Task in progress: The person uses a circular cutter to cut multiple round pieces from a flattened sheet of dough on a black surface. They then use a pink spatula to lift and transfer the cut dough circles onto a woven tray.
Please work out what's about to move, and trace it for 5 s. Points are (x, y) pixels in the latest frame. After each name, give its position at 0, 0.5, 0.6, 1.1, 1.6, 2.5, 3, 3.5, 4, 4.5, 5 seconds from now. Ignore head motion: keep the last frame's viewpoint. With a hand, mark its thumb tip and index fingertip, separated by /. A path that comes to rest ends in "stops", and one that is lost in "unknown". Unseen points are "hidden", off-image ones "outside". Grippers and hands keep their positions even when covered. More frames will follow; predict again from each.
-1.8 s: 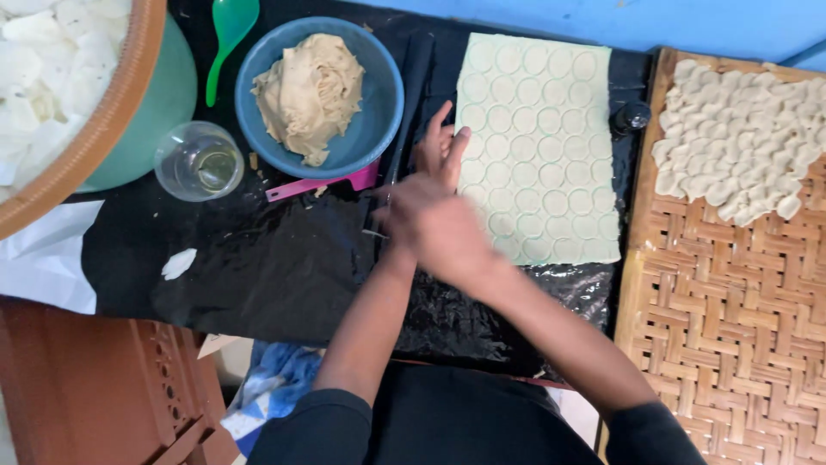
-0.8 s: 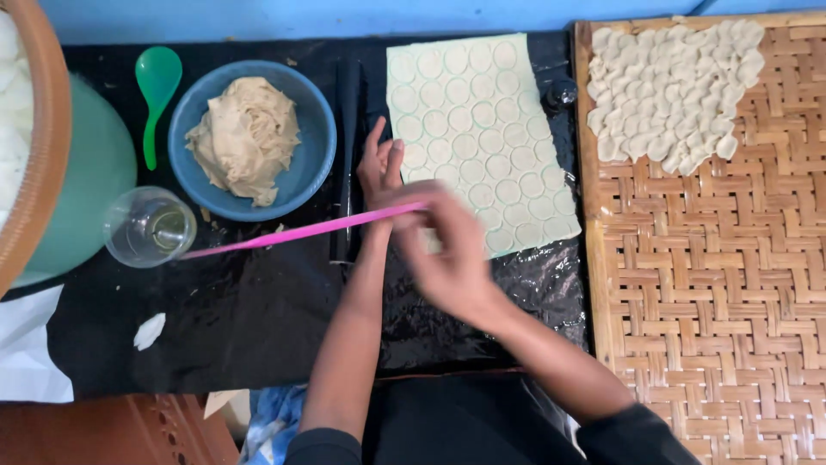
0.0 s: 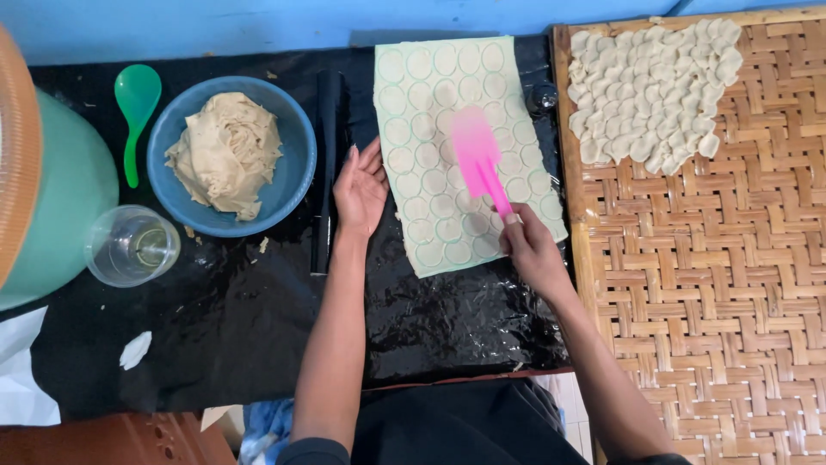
pink spatula: (481, 161) (449, 176) (448, 175) (446, 173) (451, 170) (454, 170) (450, 168) (445, 174) (449, 172) (440, 179) (452, 183)
left hand: (350, 150)/(385, 136) (348, 148)/(388, 133) (348, 147)/(388, 133) (352, 146)/(388, 133) (350, 146)/(388, 132) (353, 144)/(389, 131) (367, 154)/(388, 130) stops
right hand: (508, 218)/(497, 214) (487, 221)/(483, 192) (486, 221)/(483, 193) (482, 216)/(480, 191) (487, 210)/(493, 207) (484, 212)/(485, 192) (483, 208)/(481, 190) (482, 211)/(480, 201) (483, 210)/(482, 192) (476, 213)/(464, 212) (489, 218)/(464, 215)

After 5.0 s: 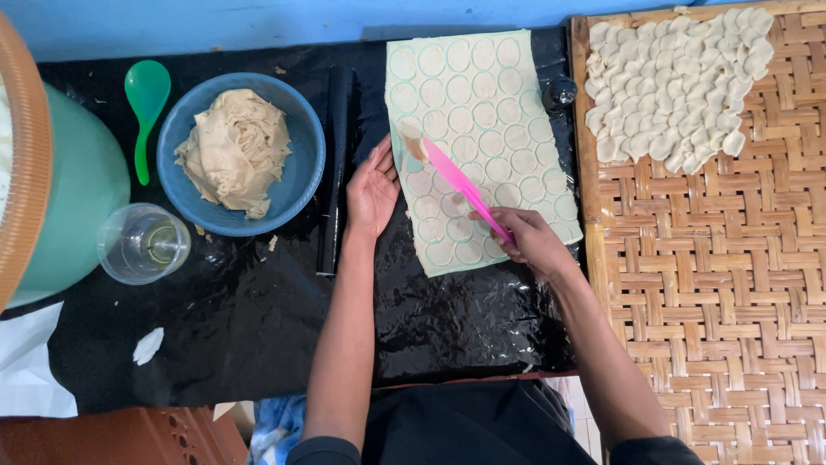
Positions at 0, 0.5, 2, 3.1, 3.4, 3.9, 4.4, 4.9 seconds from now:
pink spatula: (462, 185) (453, 197) (540, 185) (658, 206) (633, 197) (476, 182) (447, 179) (446, 178)
round dough piece: (414, 145) (409, 168) (500, 150) (593, 170) stops
left hand: (371, 151)/(397, 132) (392, 150)/(398, 131) (402, 157)/(414, 152) (405, 163)/(395, 149) (398, 156)/(397, 152) (387, 152)/(404, 154) (395, 155)/(404, 156) (388, 156)/(376, 132)
right hand: (501, 220)/(475, 217) (497, 225)/(469, 227) (576, 232)/(554, 228) (666, 253)/(679, 242) (640, 251)/(654, 238) (504, 232)/(508, 211) (470, 225)/(475, 203) (476, 224)/(480, 201)

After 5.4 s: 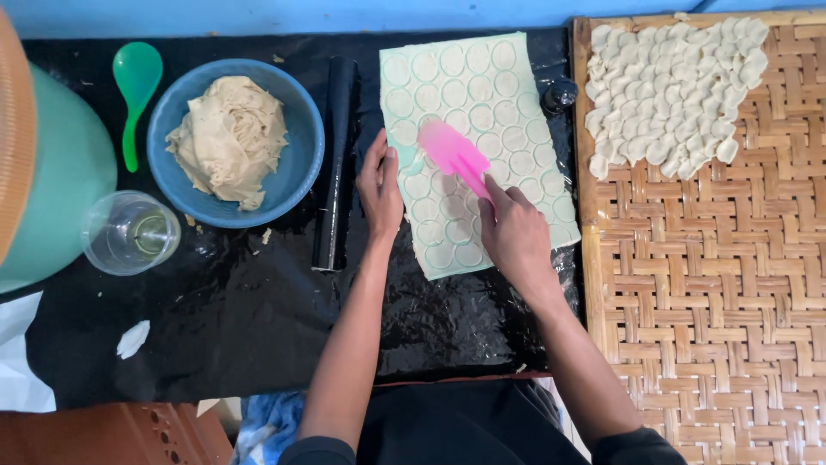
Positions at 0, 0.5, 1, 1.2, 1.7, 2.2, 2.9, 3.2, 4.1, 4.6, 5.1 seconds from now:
pink spatula: (458, 158) (455, 149) (454, 148) (457, 151) (504, 156) (648, 203) (675, 208) (557, 198) (482, 163) (474, 165) (476, 173)
round dough piece: (404, 133) (404, 133) (409, 128) (409, 131) (463, 124) (625, 166) (615, 169) stops
round dough piece: (446, 130) (446, 130) (446, 130) (446, 130) (446, 130) (446, 130) (446, 130) (446, 130) (446, 130) (434, 141) (438, 144)
left hand: (390, 150)/(385, 129) (394, 154)/(386, 129) (392, 153)/(388, 128) (393, 152)/(390, 128) (396, 154)/(394, 129) (394, 153)/(405, 137) (399, 156)/(404, 136) (396, 156)/(412, 139) stops
right hand: (482, 202)/(487, 175) (480, 189)/(482, 169) (485, 191)/(487, 170) (490, 195)/(490, 177) (540, 214)/(532, 198) (657, 258)/(661, 245) (674, 263)/(690, 243) (578, 250)/(586, 227) (507, 212)/(509, 186) (498, 214)/(502, 189) (509, 226)/(499, 206)

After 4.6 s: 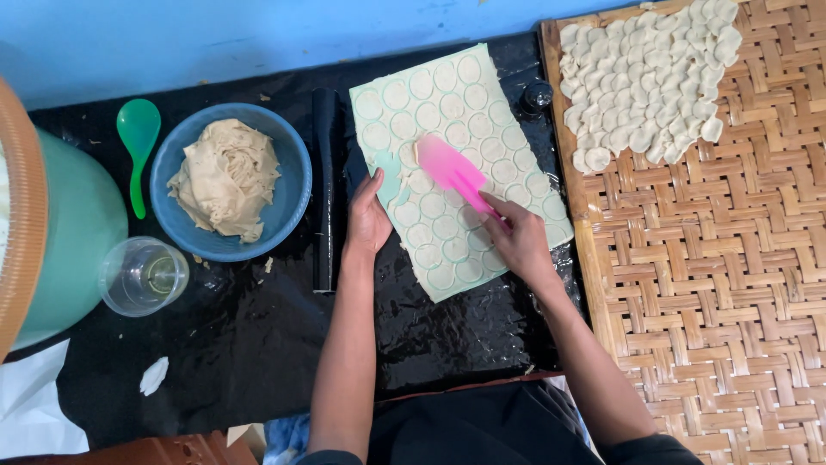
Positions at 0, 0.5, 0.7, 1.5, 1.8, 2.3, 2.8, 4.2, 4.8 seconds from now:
pink spatula: (454, 172) (458, 179) (532, 176) (651, 200) (659, 189) (474, 194) (470, 190) (657, 193) (679, 196)
round dough piece: (409, 154) (415, 156) (492, 144) (620, 161) stops
round dough piece: (421, 181) (421, 181) (421, 181) (421, 181) (421, 181) (421, 181) (421, 181) (635, 154) (636, 158)
right hand: (483, 216)/(485, 192) (495, 227)/(485, 208) (554, 236)/(548, 216) (655, 248)/(667, 233) (657, 245)/(671, 223) (505, 238)/(505, 212) (502, 232)/(502, 207) (658, 246)/(667, 229) (675, 250)/(691, 230)

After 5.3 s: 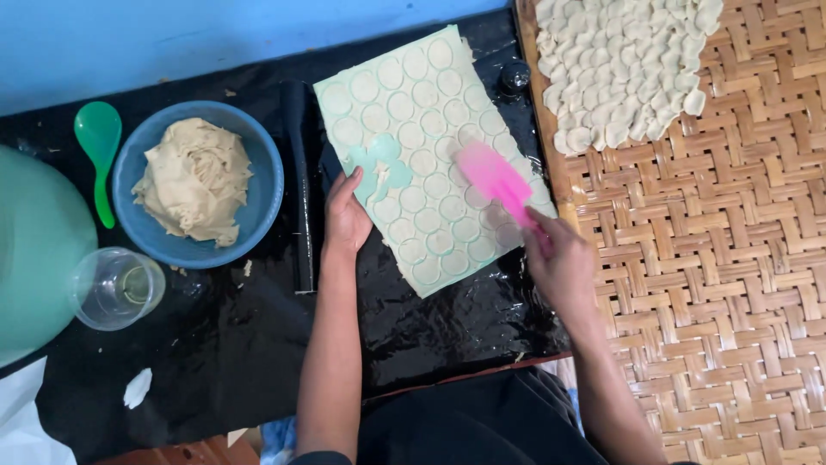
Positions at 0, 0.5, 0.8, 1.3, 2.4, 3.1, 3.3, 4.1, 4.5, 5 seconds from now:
pink spatula: (498, 183) (474, 178) (474, 175) (466, 178) (655, 182) (672, 179) (647, 175) (455, 156) (448, 155) (497, 165)
round dough piece: (423, 163) (423, 163) (423, 163) (421, 163) (641, 142) (628, 144) stops
round dough piece: (412, 136) (412, 136) (412, 136) (412, 136) (412, 136) (412, 136) (412, 136) (412, 136) (408, 137) (463, 131)
right hand: (529, 229)/(532, 206) (502, 223)/(503, 201) (503, 220)/(503, 195) (500, 223)/(498, 196) (654, 238)/(662, 222) (668, 236)/(684, 218) (646, 231)/(660, 212) (479, 201)/(481, 178) (474, 202)/(476, 183) (526, 220)/(520, 203)

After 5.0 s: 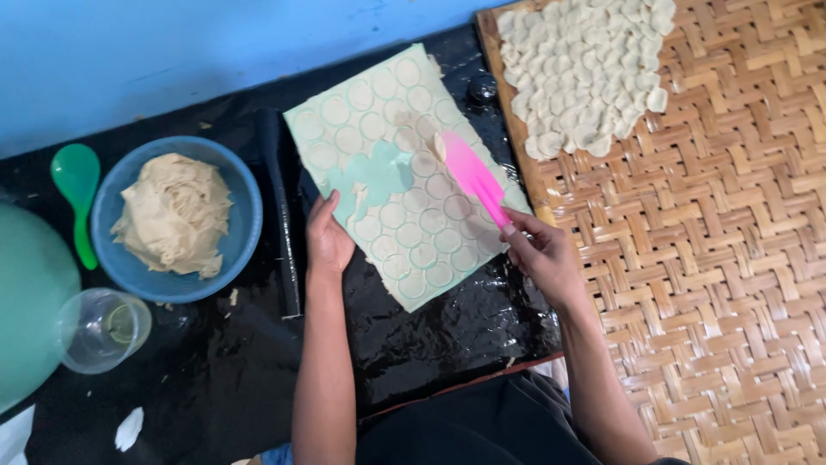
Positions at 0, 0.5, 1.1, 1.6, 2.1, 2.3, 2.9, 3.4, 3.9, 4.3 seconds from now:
pink spatula: (474, 177) (407, 192) (412, 186) (562, 191) (584, 203) (595, 190) (463, 211) (457, 213) (454, 218) (426, 192)
round dough piece: (439, 147) (366, 180) (375, 159) (534, 154) (542, 167) stops
left hand: (334, 193)/(345, 172) (338, 197)/(345, 174) (362, 200)/(351, 172) (354, 205)/(343, 171) (350, 202)/(347, 170) (343, 196)/(346, 166) stops
right hand: (506, 228)/(500, 212) (442, 231)/(437, 218) (444, 227)/(437, 214) (574, 248)/(578, 227) (596, 250)/(604, 228) (606, 249)/(614, 222) (496, 253)/(494, 226) (490, 251)/(487, 226) (493, 261)/(488, 240) (450, 245)/(468, 234)

